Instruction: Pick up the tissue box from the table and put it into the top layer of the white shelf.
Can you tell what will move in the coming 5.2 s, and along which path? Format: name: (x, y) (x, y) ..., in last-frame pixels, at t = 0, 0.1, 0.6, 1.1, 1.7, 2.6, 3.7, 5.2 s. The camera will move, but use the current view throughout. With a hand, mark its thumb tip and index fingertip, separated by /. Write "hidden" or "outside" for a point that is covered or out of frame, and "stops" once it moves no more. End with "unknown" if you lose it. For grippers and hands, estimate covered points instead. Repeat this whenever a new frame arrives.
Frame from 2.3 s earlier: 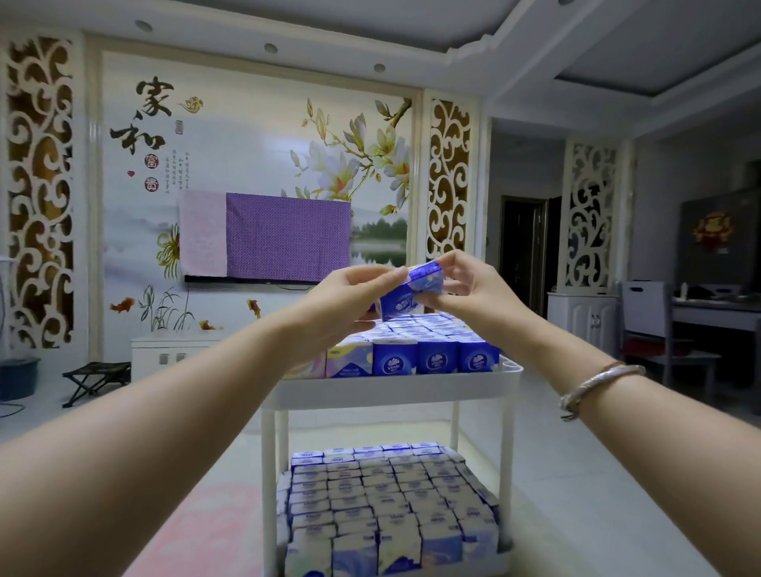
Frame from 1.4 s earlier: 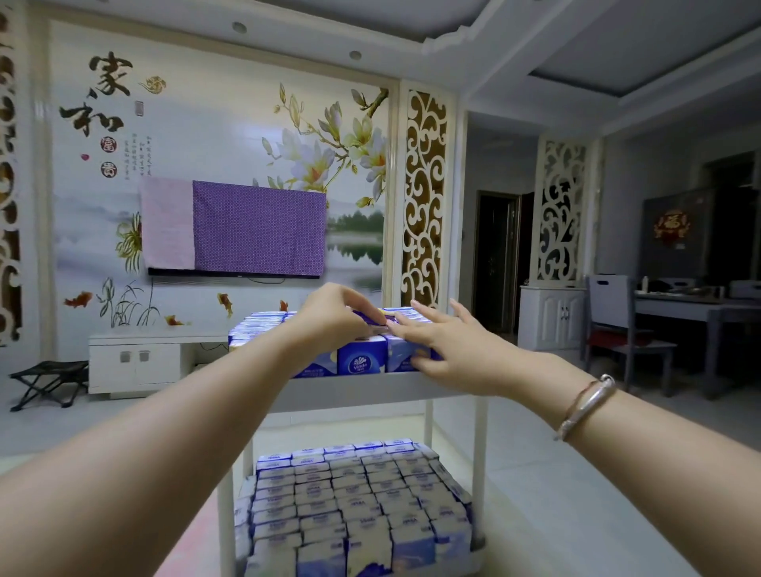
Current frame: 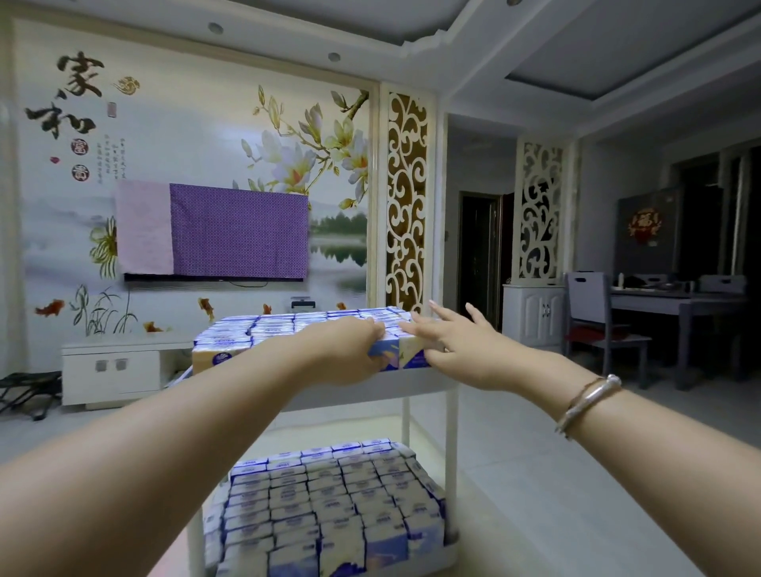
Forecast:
yellow patterned tissue pack: hidden hidden outside outside outside (251, 291) (247, 301) (215, 271)
small pink tissue pack: hidden hidden hidden outside outside (176, 300) (217, 312) (216, 329)
left hand: (387, 353)/(378, 341) (381, 353)/(369, 347) outside outside outside (188, 306)/(198, 318) (226, 330)/(229, 287) (218, 296)/(213, 259)
right hand: (428, 345)/(396, 317) (426, 343)/(395, 308) (92, 427)/(53, 403) outside outside (243, 288)/(261, 259) (248, 311)/(269, 268) (212, 276)/(228, 259)

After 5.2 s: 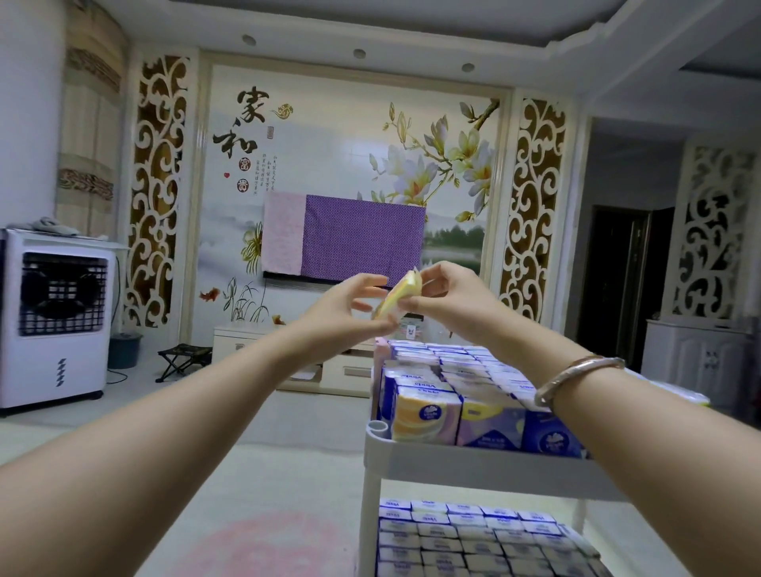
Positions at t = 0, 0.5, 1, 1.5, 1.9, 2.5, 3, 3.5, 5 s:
blue tissue pack: (624, 433) (624, 433) (624, 433) (624, 433) (624, 433) (624, 433) (624, 433) (624, 433) (596, 402)
yellow patterned tissue pack: (400, 295) (355, 340) (382, 367) (380, 370) (380, 370) (380, 370) hidden hidden hidden
lilac-pink tissue pack: outside outside outside outside outside outside (249, 399) (381, 363) (377, 376)
white two-tier shelf of tissue packs: (523, 506) (523, 506) (523, 506) (523, 506) (523, 506) (523, 506) (523, 506) (523, 506) (504, 502)
left hand: (402, 324)/(394, 280) (376, 355)/(373, 313) (389, 381)/(400, 331) (353, 377)/(364, 318) (71, 570)/(109, 515) outside (252, 399)/(253, 406) (381, 318)/(385, 363) outside
right hand: (398, 301)/(410, 282) (398, 338)/(410, 317) (416, 355)/(417, 360) (407, 329)/(391, 317) (203, 458)/(190, 427) outside (313, 384)/(302, 371) (416, 363)/(426, 402) outside

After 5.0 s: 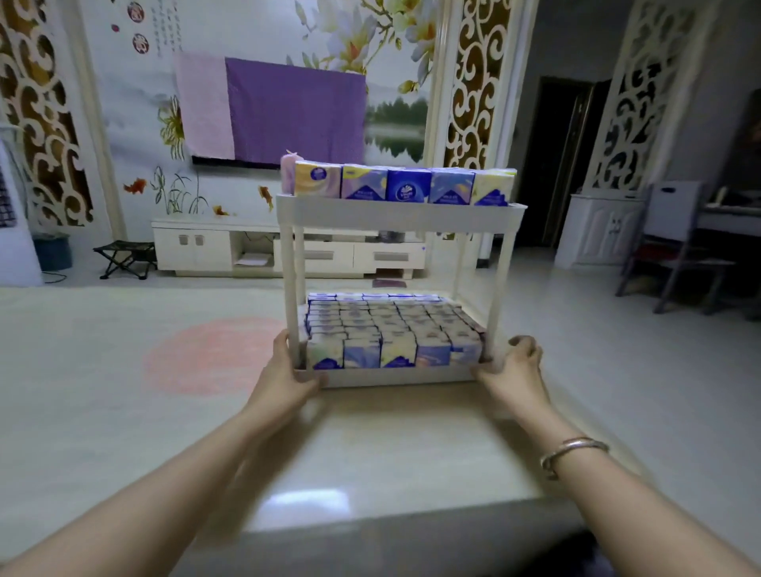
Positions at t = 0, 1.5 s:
lilac-pink tissue pack: (288, 174) (348, 177)
white two-tier shelf of tissue packs: (398, 280) (418, 258)
left hand: (322, 379)/(301, 334) (366, 320)/(350, 307)
right hand: (474, 366)/(509, 347) (449, 321)/(479, 310)

